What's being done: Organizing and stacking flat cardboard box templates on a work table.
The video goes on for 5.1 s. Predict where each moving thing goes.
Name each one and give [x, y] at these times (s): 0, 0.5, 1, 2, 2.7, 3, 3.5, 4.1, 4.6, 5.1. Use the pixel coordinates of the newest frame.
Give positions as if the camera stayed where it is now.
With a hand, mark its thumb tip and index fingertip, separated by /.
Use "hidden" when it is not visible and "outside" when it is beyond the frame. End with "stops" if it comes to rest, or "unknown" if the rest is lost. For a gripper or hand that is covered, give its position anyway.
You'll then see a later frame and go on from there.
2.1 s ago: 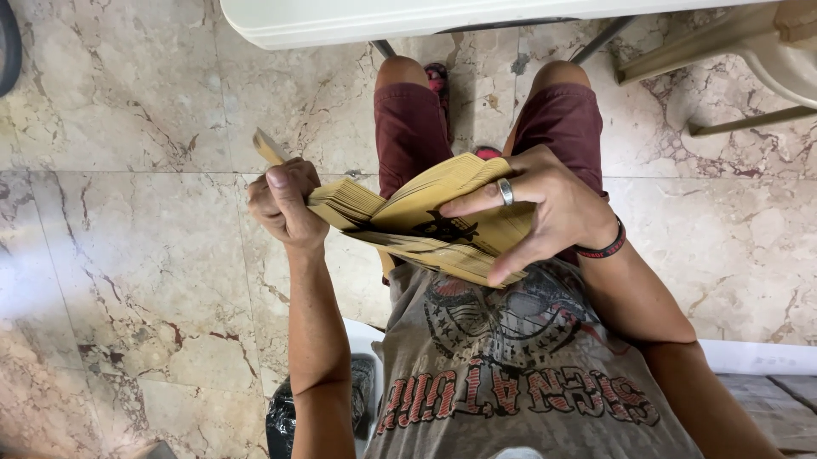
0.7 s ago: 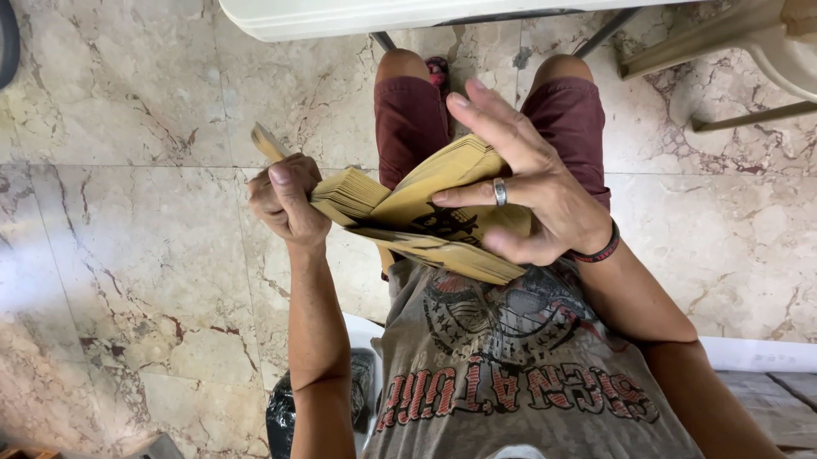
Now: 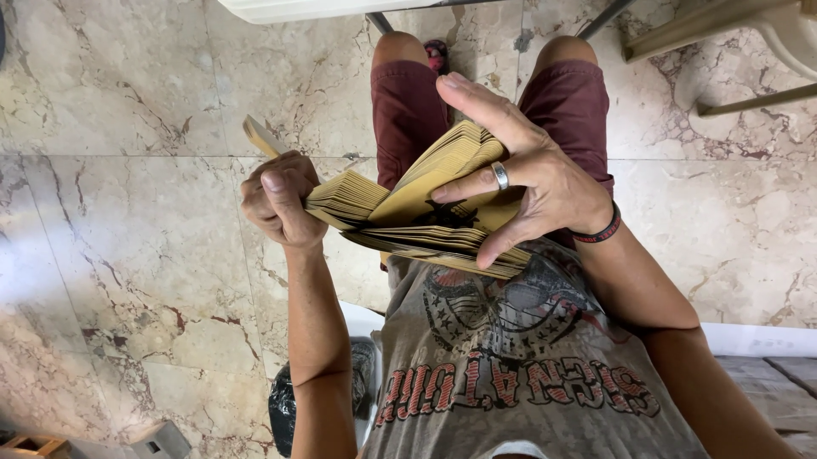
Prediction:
right hand: [476, 268]/[440, 196] [480, 268]/[439, 199] [472, 227]/[428, 206] [472, 269]/[431, 204] [458, 286]/[426, 208] [466, 268]/[428, 203] [474, 275]/[430, 207] [473, 207]/[422, 205] [458, 281]/[423, 209] [463, 274]/[424, 210]

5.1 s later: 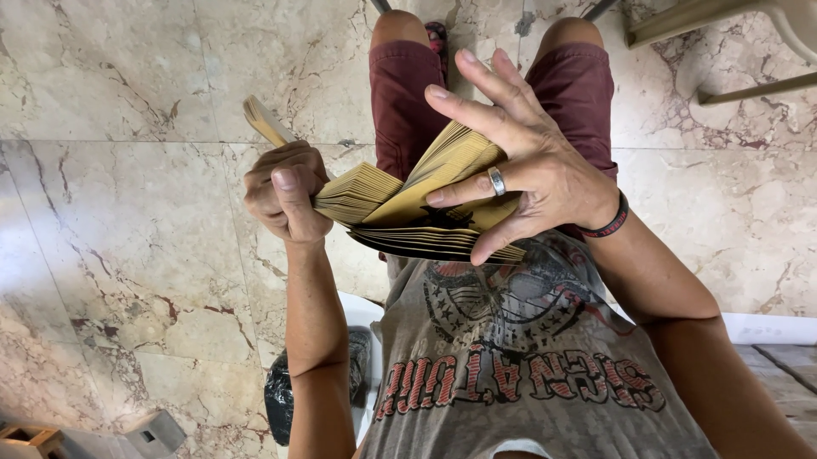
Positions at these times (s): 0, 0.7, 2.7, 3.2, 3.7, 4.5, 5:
thick bundle of flat cardboard box templates: [408, 200] [406, 198] [400, 146] [398, 136] [404, 144] [453, 174] [583, 112]
left hand: [284, 168]/[310, 204] [289, 163]/[312, 202] [334, 92]/[404, 42] [356, 88]/[406, 60] [365, 89]/[424, 40] [381, 176]/[348, 121] [321, 187]/[381, 143]
right hand: [469, 269]/[429, 202] [474, 222]/[423, 199] unknown

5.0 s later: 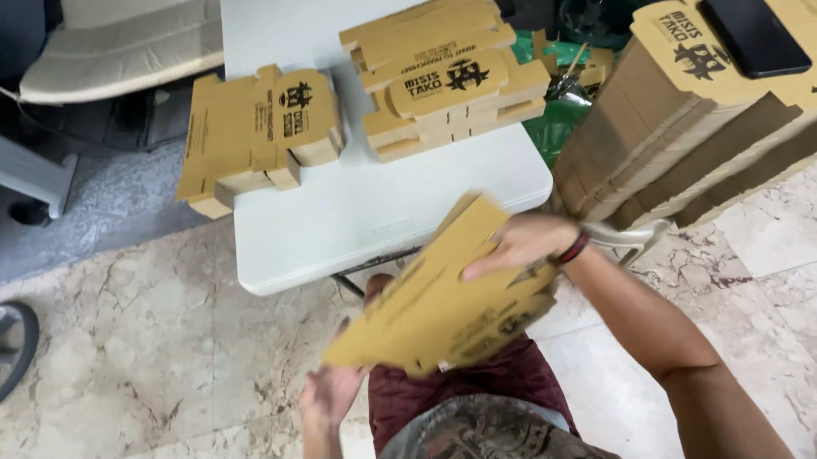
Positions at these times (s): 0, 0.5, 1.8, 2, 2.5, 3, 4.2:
thick bundle of flat cardboard box templates: [447, 291] [444, 122] [439, 37] [438, 73] [435, 70] [433, 72] [447, 66]
left hand: [314, 377]/[351, 344] [378, 171]/[362, 143] [377, 29]/[373, 28] [395, 64]/[382, 68] [381, 88]/[373, 78] [375, 92]/[373, 86] [362, 96]/[371, 94]
right hand: [468, 277]/[464, 272] [508, 110]/[508, 79] outside [474, 23]/[507, 12] [523, 47]/[525, 34] [527, 54]/[530, 42] [525, 36]/[520, 48]

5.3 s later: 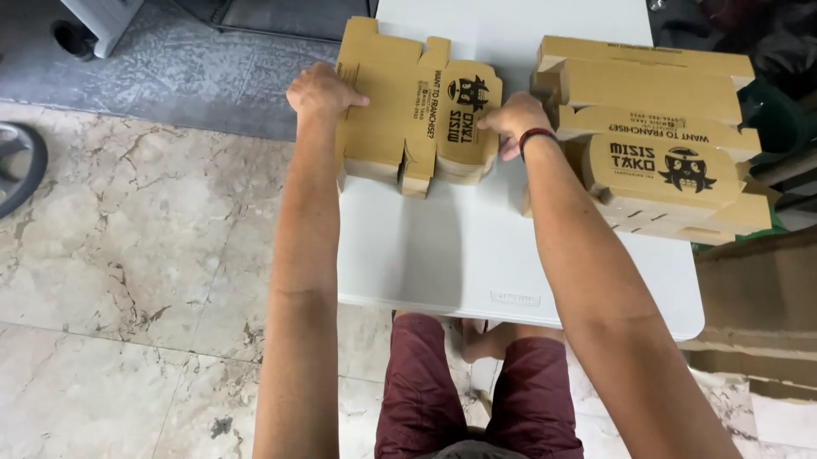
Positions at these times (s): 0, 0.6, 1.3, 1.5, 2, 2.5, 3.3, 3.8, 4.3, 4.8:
bundle of flat cardboard box templates: hidden hidden [420, 95] [423, 75] [423, 293] [462, 378] outside outside outside outside
left hand: [369, 102]/[329, 87] [375, 102]/[336, 87] [374, 105]/[336, 93] [364, 98]/[315, 66] [386, 297]/[376, 297] [376, 390]/[373, 373] [392, 408]/[402, 358] [382, 404]/[397, 423] [373, 430]/[396, 440] [385, 422]/[388, 439]
right hand: [476, 121]/[503, 123] [476, 118]/[505, 117] [475, 79]/[496, 82] [476, 78]/[475, 73] [524, 332]/[520, 348] [569, 410]/[568, 428] outside outside outside outside

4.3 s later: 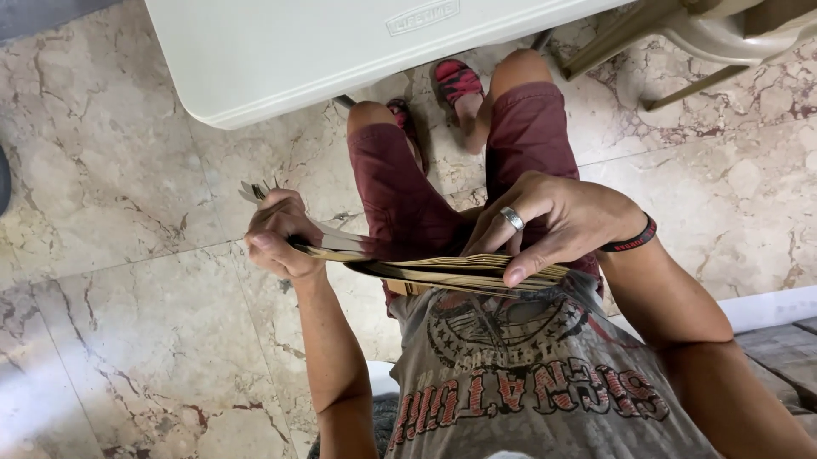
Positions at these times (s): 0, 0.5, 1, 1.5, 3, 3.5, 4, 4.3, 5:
bundle of flat cardboard box templates: [415, 268] [413, 255] [415, 252] [415, 253] [402, 217] [456, 170] [450, 173] [451, 179] [484, 184]
small bunch of flat cardboard box templates: hidden hidden hidden hidden [372, 207] outside outside outside outside
left hand: [254, 244]/[314, 245] [254, 231]/[298, 246] [256, 227]/[298, 249] [257, 232]/[298, 253] [205, 191]/[208, 153] [386, 179]/[355, 160] [383, 169]/[332, 143] [386, 176]/[341, 147] [417, 183]/[397, 150]
right hand: [506, 282]/[473, 261] [508, 276]/[474, 241] [499, 279]/[464, 234] [499, 262]/[474, 232] [445, 115]/[428, 81] outside outside outside [473, 119]/[482, 95]

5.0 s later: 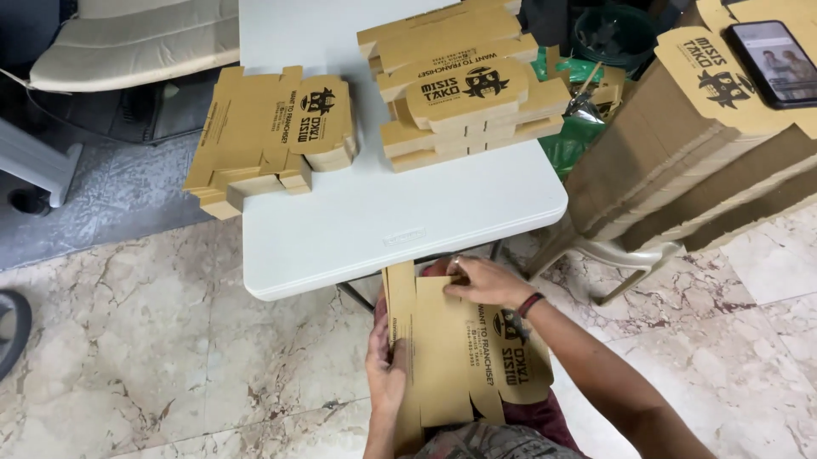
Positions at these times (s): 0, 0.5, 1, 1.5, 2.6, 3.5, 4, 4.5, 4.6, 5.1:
bundle of flat cardboard box templates: [460, 347] [477, 353] [424, 150] [444, 39] [453, 69] [461, 67] stops
left hand: [405, 342]/[389, 315] [408, 400]/[398, 368] [306, 155]/[322, 115] unknown
right hand: [444, 292]/[450, 278] [502, 298]/[507, 301] [513, 176]/[516, 179] [509, 5]/[519, 3] [541, 56]/[543, 55] [555, 51]/[550, 16] [317, 118]/[337, 111] [321, 116]/[342, 113] [323, 116]/[343, 110] [324, 116]/[347, 106]

